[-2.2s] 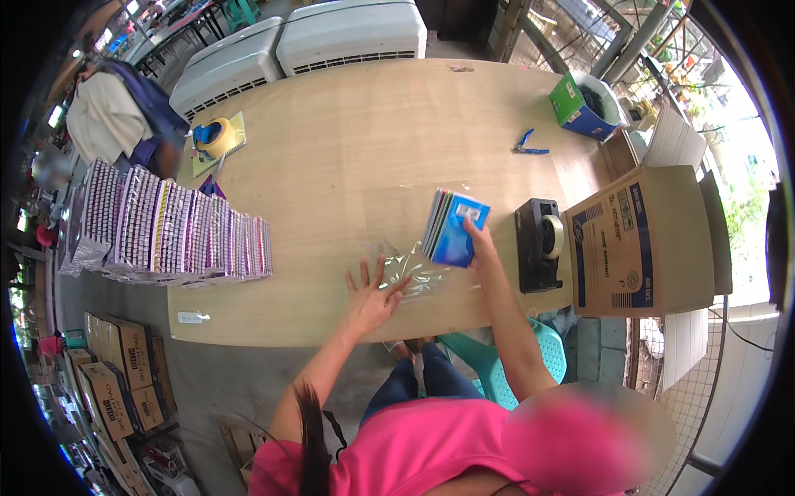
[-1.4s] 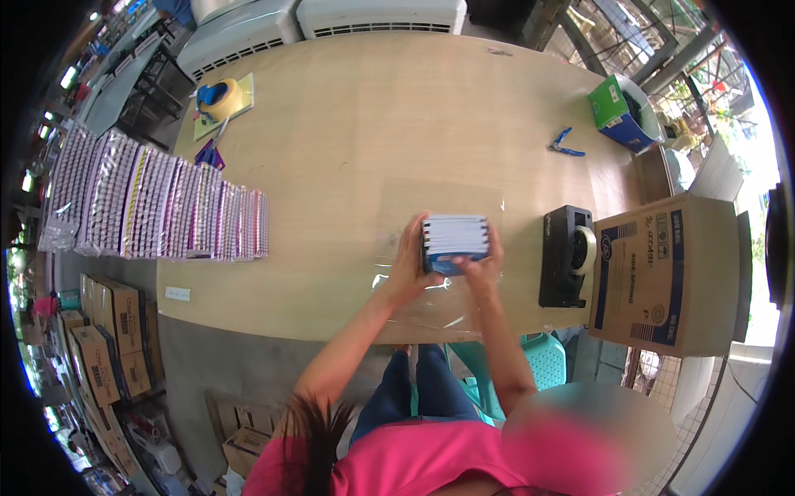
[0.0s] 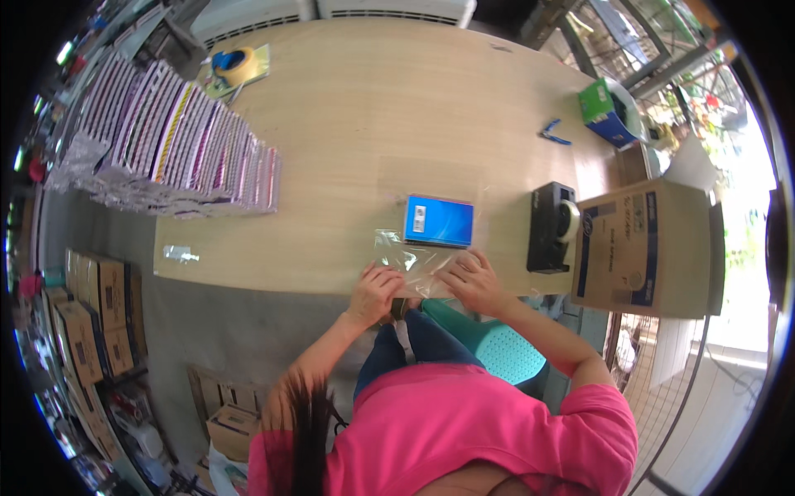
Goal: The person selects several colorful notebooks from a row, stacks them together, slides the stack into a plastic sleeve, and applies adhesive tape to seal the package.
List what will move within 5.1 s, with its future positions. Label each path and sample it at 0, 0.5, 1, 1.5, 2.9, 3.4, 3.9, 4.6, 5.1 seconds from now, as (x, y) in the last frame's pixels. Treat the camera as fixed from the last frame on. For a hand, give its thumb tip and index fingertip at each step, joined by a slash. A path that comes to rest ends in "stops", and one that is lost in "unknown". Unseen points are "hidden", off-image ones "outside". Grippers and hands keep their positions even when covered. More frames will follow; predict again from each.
clear plastic wrapping sheet: (431, 242) (442, 211) (441, 208) (438, 210) (428, 224) (435, 225) (433, 227) (445, 227) (442, 227)
left hand: (403, 298)/(405, 278) (410, 255)/(415, 235) (453, 271)/(462, 237) (455, 275)/(460, 238) (453, 260)/(450, 232) (450, 247)/(438, 216) (396, 212)/(401, 192) (423, 258)/(455, 231) (413, 265)/(451, 236)
right hand: (452, 292)/(444, 275) (491, 235)/(497, 233) (481, 212)/(484, 209) (428, 186)/(437, 201) (441, 225)/(438, 224) (437, 229)/(434, 224) (438, 248)/(434, 220) (451, 258)/(465, 244) (559, 261)/(557, 268)

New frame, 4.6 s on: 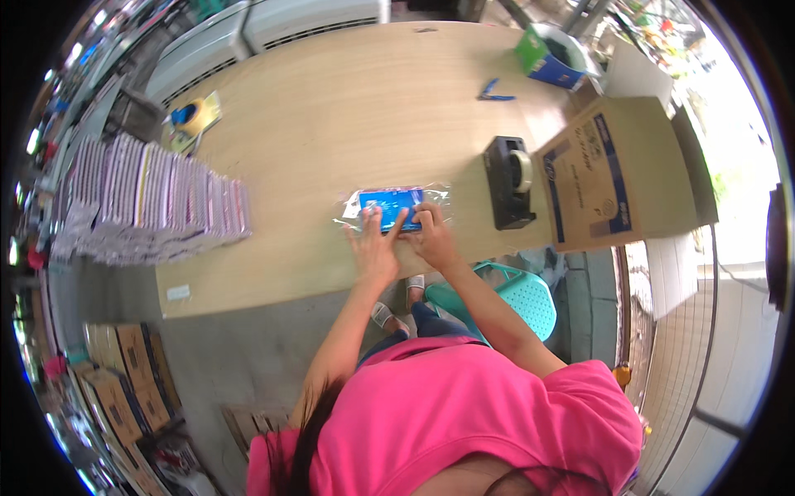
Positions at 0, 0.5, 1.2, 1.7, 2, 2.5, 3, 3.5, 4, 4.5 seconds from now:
stack of small spiral notebooks: (391, 210) (389, 210) (389, 210) (389, 211) (389, 212) (410, 201) (420, 221) (437, 233) stops
clear plastic wrapping sheet: (394, 208) (392, 209) (392, 211) (389, 211) (386, 213) (409, 204) (420, 221) (437, 233) stops
left hand: (386, 244)/(404, 209) (378, 252)/(404, 215) (378, 248)/(405, 213) (384, 245)/(408, 214) (377, 253)/(389, 219) (420, 239)/(379, 202) (397, 246)/(385, 200) (377, 230)/(374, 198) (420, 183)/(417, 181) (418, 249)/(418, 223)
right hand: (410, 235)/(418, 219) (527, 211)/(527, 218) (529, 227)/(527, 235) (410, 200)/(416, 199) (398, 222)/(408, 197) (413, 226)/(418, 183) (427, 243)/(444, 192) (454, 234)/(443, 220) (456, 194)/(458, 179) (472, 222)/(463, 216)

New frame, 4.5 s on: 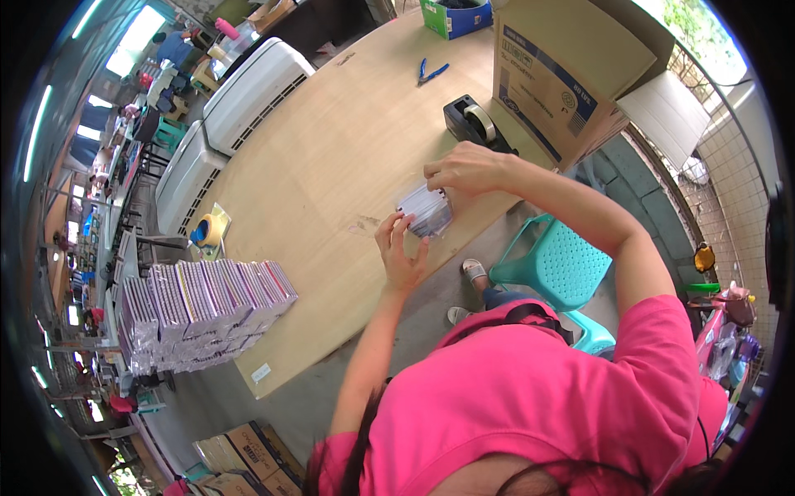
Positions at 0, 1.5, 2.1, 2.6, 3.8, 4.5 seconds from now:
left hand: (425, 237)/(410, 216) (422, 206)/(404, 191) (428, 208)/(425, 204) (427, 211)/(424, 211) (401, 227)/(382, 181) (432, 223)/(387, 200)
right hand: (455, 189)/(443, 189) (425, 201)/(417, 197) (502, 141)/(506, 148) (487, 188)/(481, 198) (441, 211)/(419, 175) (423, 232)/(424, 178)

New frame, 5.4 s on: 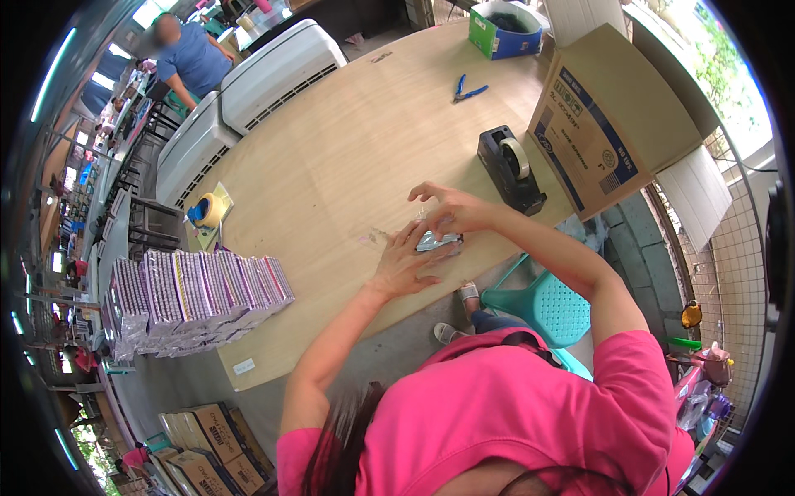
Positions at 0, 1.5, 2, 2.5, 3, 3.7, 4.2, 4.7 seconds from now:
stack of small spiral notebooks: (435, 238) (438, 234) (441, 234) (447, 234) (445, 234) (391, 262) (83, 310) (68, 322)
clear plastic wrapping sheet: (435, 238) (438, 234) (441, 234) (447, 234) (445, 234) (391, 262) (83, 310) (68, 322)
left hand: (435, 282)/(454, 248) (436, 239)/(431, 228) (436, 241)/(433, 237) (439, 241)/(435, 240) (440, 244)/(431, 232) (413, 279)/(353, 233) (103, 351)/(102, 351) (110, 316)/(121, 300)
right hand: (439, 237)/(435, 236) (458, 244)/(446, 233) (532, 178)/(532, 186) (534, 219)/(531, 224) (446, 239)/(457, 255) (415, 274)/(367, 230) (106, 307)/(62, 300) (81, 314)/(53, 323)

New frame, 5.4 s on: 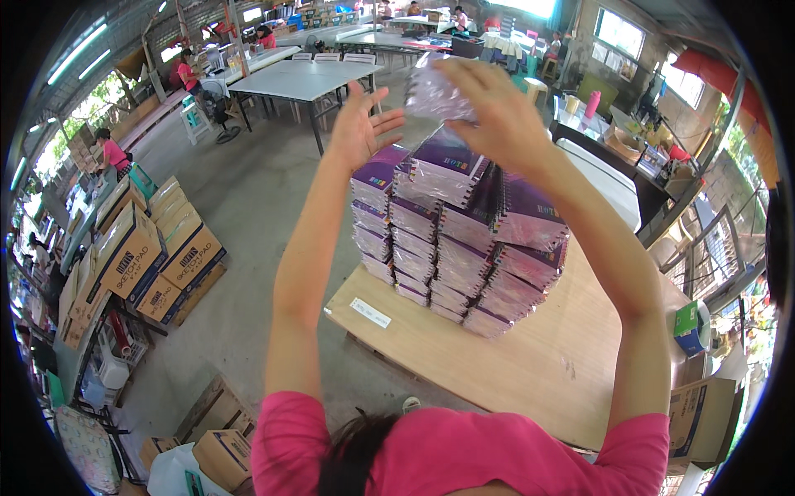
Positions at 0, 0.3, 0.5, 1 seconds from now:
stack of small spiral notebooks: (440, 91) (347, 118) (371, 151) (393, 160)
clear plastic wrapping sheet: (440, 91) (347, 118) (371, 151) (393, 160)
left hand: (357, 83)/(386, 95) (341, 98)/(351, 101) (366, 127)/(372, 138) (393, 136)/(397, 147)
right hand: (455, 120)/(436, 65) (418, 130)/(383, 71) (515, 142)/(509, 80) (593, 208)/(584, 187)

